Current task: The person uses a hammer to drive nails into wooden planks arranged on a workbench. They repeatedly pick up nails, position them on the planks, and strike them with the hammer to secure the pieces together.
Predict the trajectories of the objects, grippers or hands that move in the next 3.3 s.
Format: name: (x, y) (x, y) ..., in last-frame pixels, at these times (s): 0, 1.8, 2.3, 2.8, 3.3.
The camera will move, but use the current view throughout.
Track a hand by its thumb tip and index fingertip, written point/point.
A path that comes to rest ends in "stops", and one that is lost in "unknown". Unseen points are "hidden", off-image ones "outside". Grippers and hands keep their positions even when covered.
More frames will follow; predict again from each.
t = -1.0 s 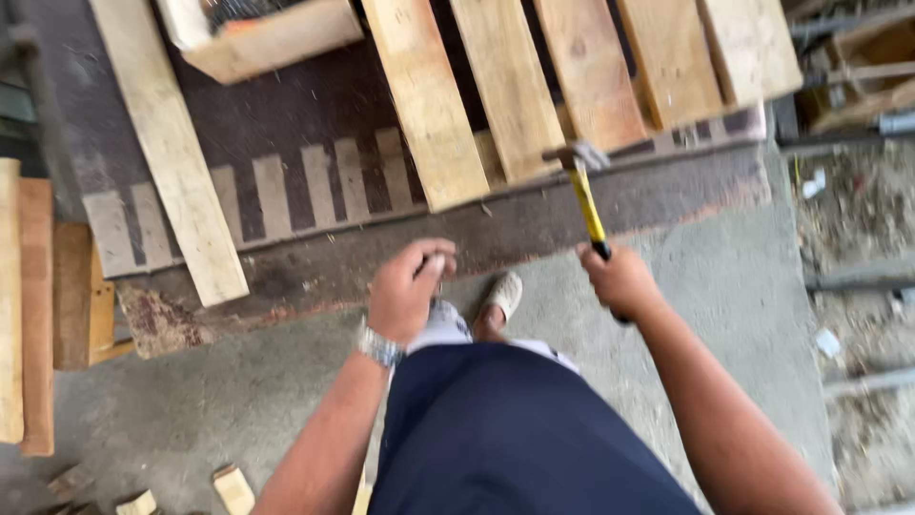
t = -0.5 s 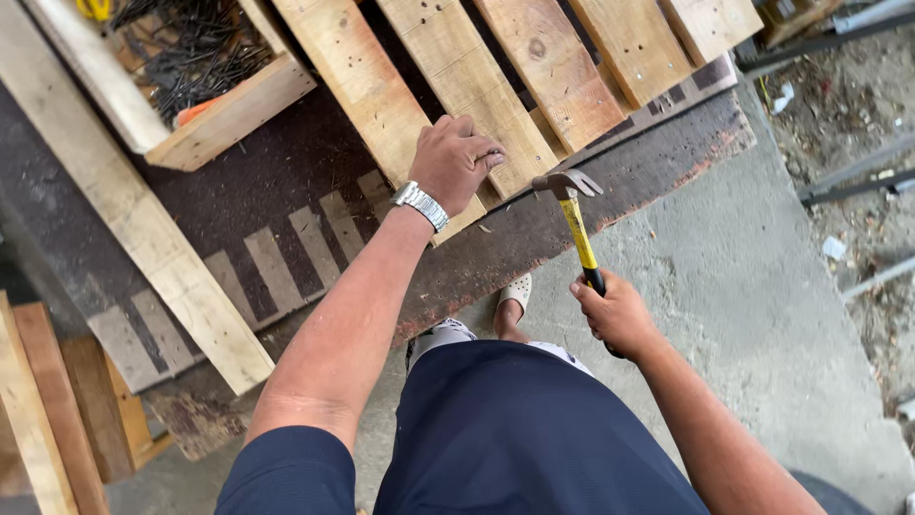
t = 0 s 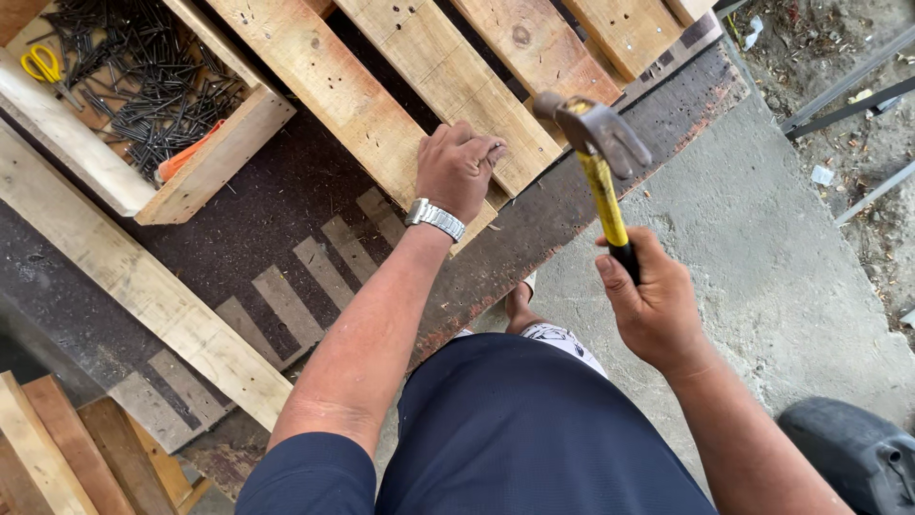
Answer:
yellow-handled claw hammer: (606, 200) (547, 204) (551, 205) (546, 217) (550, 219)
left hand: (505, 152)/(499, 149) (429, 112)/(437, 88) stops
right hand: (601, 262)/(606, 252) (572, 260)/(580, 254) (568, 241)/(575, 234) (559, 247)/(574, 251) (552, 255)/(566, 258)

